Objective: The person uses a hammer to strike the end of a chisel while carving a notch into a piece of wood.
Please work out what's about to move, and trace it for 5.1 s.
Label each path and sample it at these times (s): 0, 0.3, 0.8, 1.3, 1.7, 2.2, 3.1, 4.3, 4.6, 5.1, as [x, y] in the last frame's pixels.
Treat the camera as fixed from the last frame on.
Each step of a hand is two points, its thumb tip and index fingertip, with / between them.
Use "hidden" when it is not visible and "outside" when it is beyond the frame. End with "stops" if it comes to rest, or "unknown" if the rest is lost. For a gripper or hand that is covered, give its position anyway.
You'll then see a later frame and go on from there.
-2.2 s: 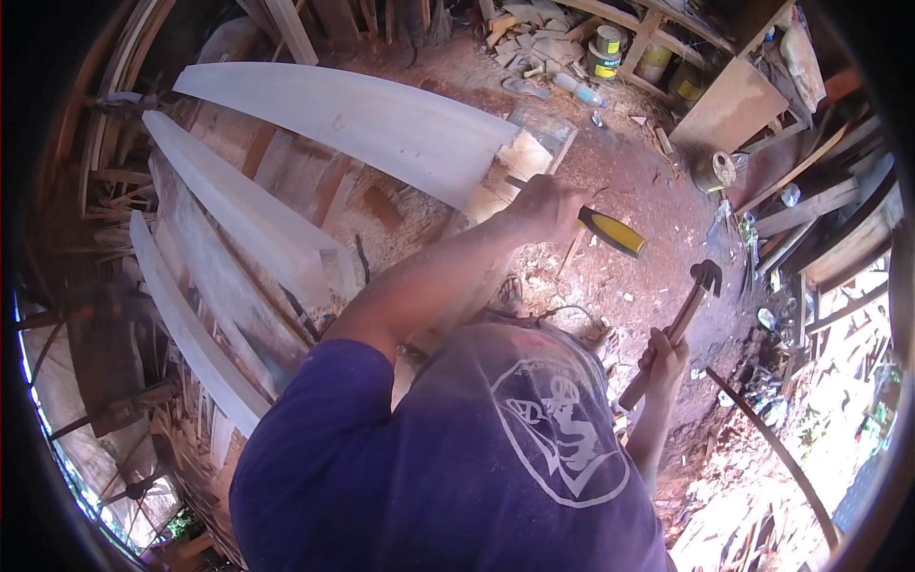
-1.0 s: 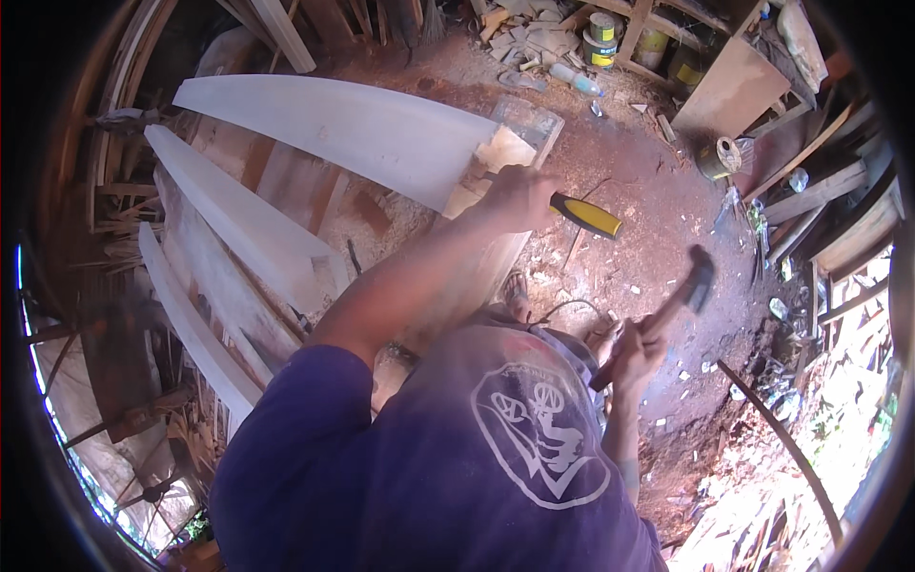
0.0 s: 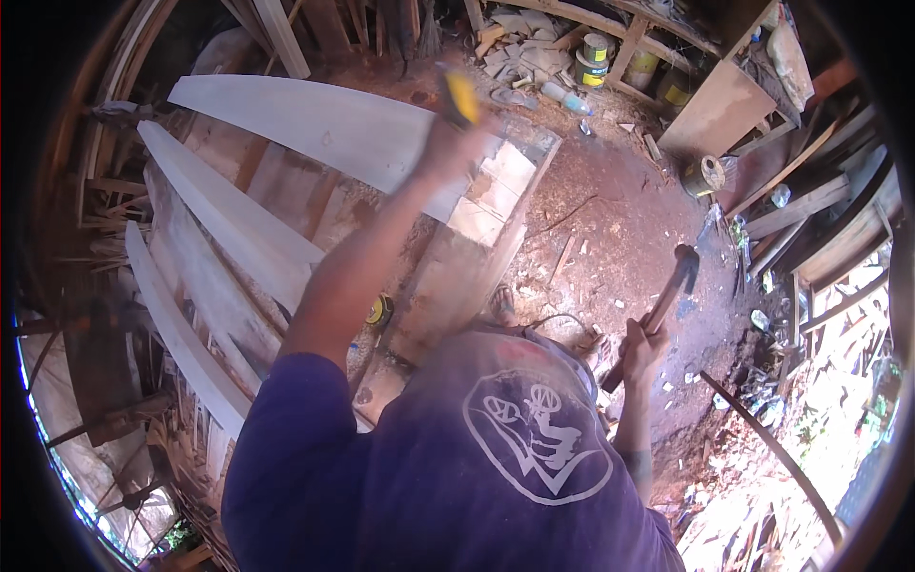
yellow and black handled chisel: [460, 107] [533, 177] [570, 241] [572, 226] [567, 226] [552, 237] [569, 244] [554, 240] [540, 236] [527, 183]
claw hammer with wooden handle: [658, 312] [666, 310] [662, 332] [659, 342] [689, 370] [591, 298] [647, 337] [705, 393] [639, 328] [616, 318]
left hand: [492, 124]/[488, 128] [550, 187]/[539, 190] [562, 244]/[564, 233] [565, 230]/[573, 218] [561, 232]/[568, 219] [542, 236]/[544, 228] [564, 247]/[569, 243] [545, 243]/[549, 233] [532, 235]/[536, 226] [537, 197]/[527, 189]
right hand: [633, 319]/[639, 323] [640, 311]/[647, 319] [637, 333]/[643, 340] [626, 325]/[630, 329] [667, 342]/[666, 345] [574, 328]/[578, 322] [622, 340]/[628, 347] [696, 365]/[689, 377] [609, 336]/[611, 342] [596, 336]/[599, 340]

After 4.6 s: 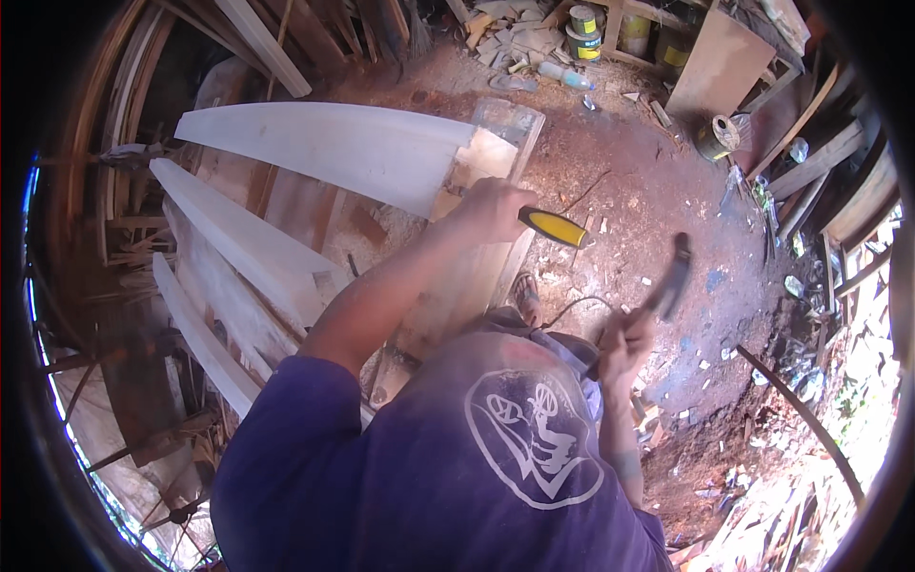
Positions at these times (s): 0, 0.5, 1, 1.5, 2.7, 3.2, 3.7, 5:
yellow and black handled chisel: [532, 217] [505, 165] [414, 127] [370, 126] hidden hidden [561, 211] [567, 191]
claw hammer with wooden handle: [648, 307] [624, 299] [675, 274] [687, 284] [482, 176] [494, 168] [686, 324] [680, 319]
left hand: [523, 218]/[527, 208] [516, 178]/[506, 171] [451, 127]/[431, 150] [401, 113]/[397, 138] [448, 144]/[451, 130] [451, 139]/[447, 133] [551, 217]/[560, 196] [560, 196]/[561, 185]
right hand: [616, 318]/[619, 325] [604, 319]/[608, 323] [647, 283]/[656, 289] [659, 287]/[668, 294] [526, 189]/[529, 163] [547, 213]/[544, 186] [660, 333]/[664, 342] [656, 323]/[663, 331]

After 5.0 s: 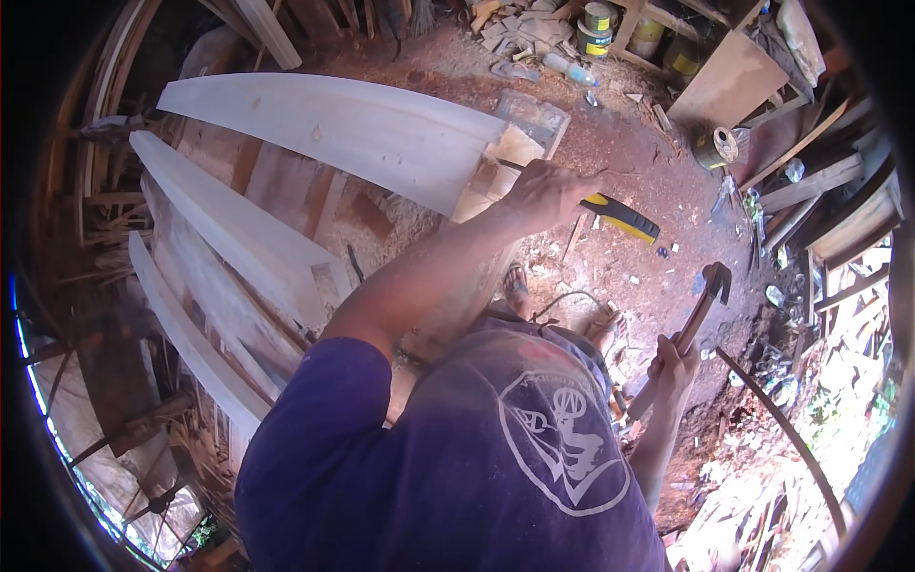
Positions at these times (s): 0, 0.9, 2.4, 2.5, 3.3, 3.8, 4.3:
yellow and black handled chisel: [593, 202] [580, 178] [549, 249] [540, 273] [574, 216] stops
claw hammer with wooden handle: [686, 333] [739, 366] [692, 321] [688, 326] stops
left hand: [585, 205]/[589, 195] [580, 190]/[576, 168] [552, 236]/[556, 227] [533, 265]/[535, 260] [564, 219]/[567, 205] [559, 213]/[571, 202] [563, 210]/[569, 203]
right hand: [664, 335]/[669, 343] [717, 337]/[722, 336] [666, 325]/[672, 331] [664, 329]/[669, 338] [667, 326]/[674, 337] [665, 329]/[670, 337] [661, 328]/[666, 336]

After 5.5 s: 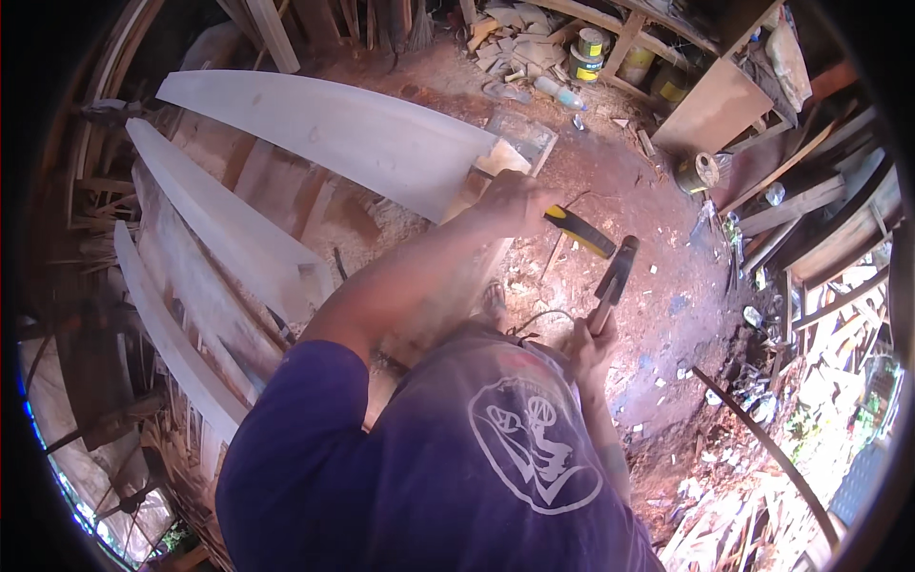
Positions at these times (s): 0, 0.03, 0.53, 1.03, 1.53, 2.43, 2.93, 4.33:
yellow and black handled chisel: [560, 217] [561, 218] [443, 103] [426, 132] [456, 172] [442, 146] [466, 226] hidden
claw hammer with wooden handle: [603, 305] [606, 308] [653, 327] [630, 303] [626, 262] [558, 145] [600, 223] [509, 52]
left hand: [549, 220]/[553, 209] [549, 219]/[552, 208] [485, 115]/[463, 130] [464, 141]/[459, 138] [491, 162]/[484, 166] [480, 153]/[482, 140] [496, 204]/[492, 199] [485, 145]/[477, 152]
right hand: [584, 324]/[586, 323] [587, 323]/[589, 322] [627, 333]/[634, 335] [614, 316]/[618, 318] [620, 289]/[629, 286] [595, 198]/[601, 175] [619, 267]/[615, 245] [576, 147]/[594, 102]

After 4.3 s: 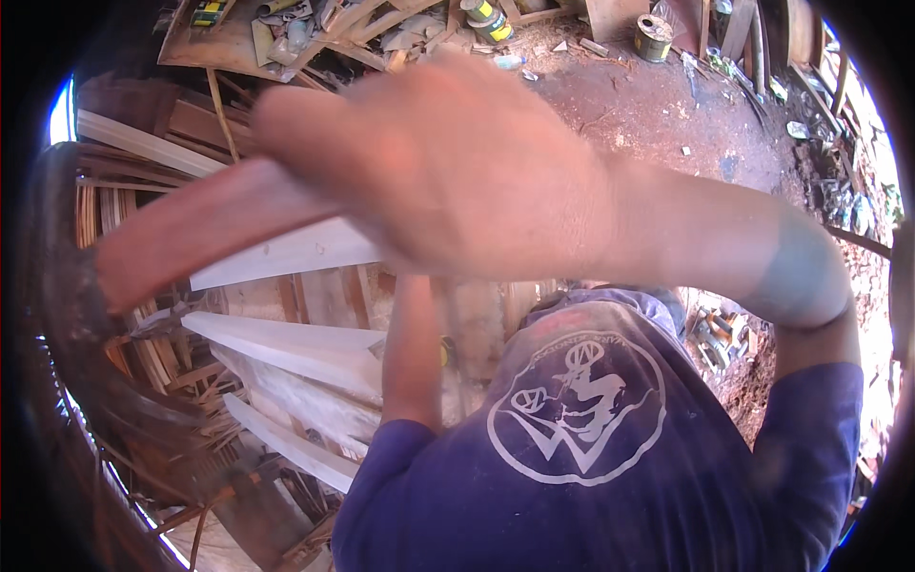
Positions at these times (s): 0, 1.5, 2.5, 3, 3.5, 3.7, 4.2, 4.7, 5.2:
yellow and black handled chisel: hidden [397, 183] [380, 206] [388, 194] [389, 196] [390, 194] [372, 197] [383, 208] [388, 200]
claw hammer with wooden handle: [250, 200] [339, 70] [521, 111] [359, 30] [217, 50] [445, 169] [525, 117] [450, 83] [316, 48]
left hand: [420, 174]/[421, 183] [424, 164]/[423, 186] [406, 178]/[409, 205] [420, 175]/[418, 200] [419, 178]/[422, 197] [419, 173]/[420, 189] [403, 176]/[400, 202] [412, 186]/[411, 210] [420, 182]/[415, 207]
right hand: [348, 184]/[332, 147] [404, 120]/[401, 72] [570, 151]/[565, 136] [441, 81]/[414, 57] [357, 105]/[333, 59] [513, 187]/[490, 169] [561, 156]/[559, 138] [345, 67]/[337, 38] [376, 98]/[325, 31]

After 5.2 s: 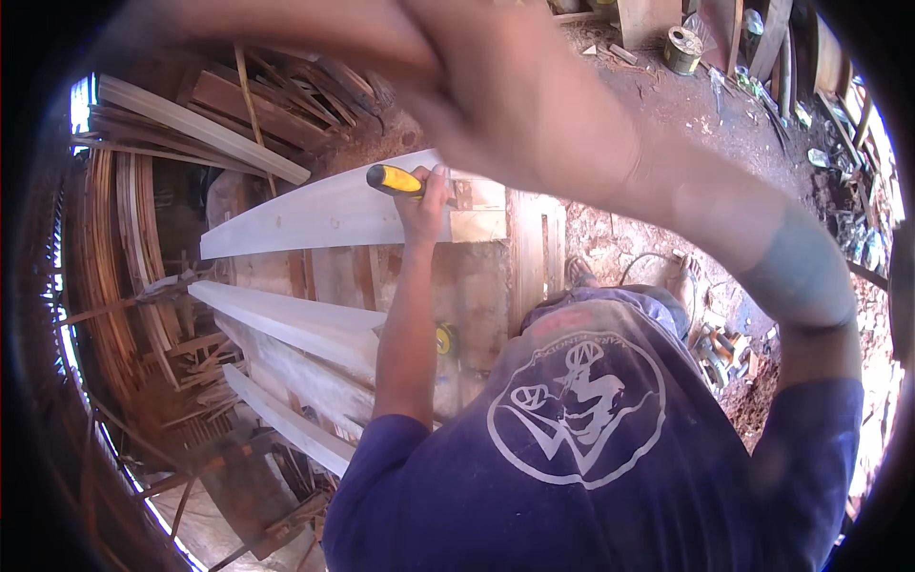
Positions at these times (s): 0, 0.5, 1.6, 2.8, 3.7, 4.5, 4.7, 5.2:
yellow and black handled chisel: [406, 183] [413, 223] [403, 192] [405, 185] [410, 182] [398, 185] [402, 188] [410, 180]
claw hammer with wooden handle: [350, 29] [540, 100] [382, 126] [567, 147] [440, 140] [531, 121] [488, 106] [442, 132]
left hand: [439, 168]/[432, 193] [439, 190]/[438, 215] [436, 175]/[434, 200] [436, 163]/[431, 190] [443, 168]/[441, 185] [430, 162]/[428, 186] [432, 166]/[431, 190] [442, 167]/[438, 173]
right hand: [404, 81]/[360, 14] [586, 144]/[576, 127] [465, 132]/[439, 113] [594, 183]/[601, 171] [498, 160]/[478, 118] [579, 156]/[566, 142] [546, 139]/[532, 122] [510, 134]/[485, 111]

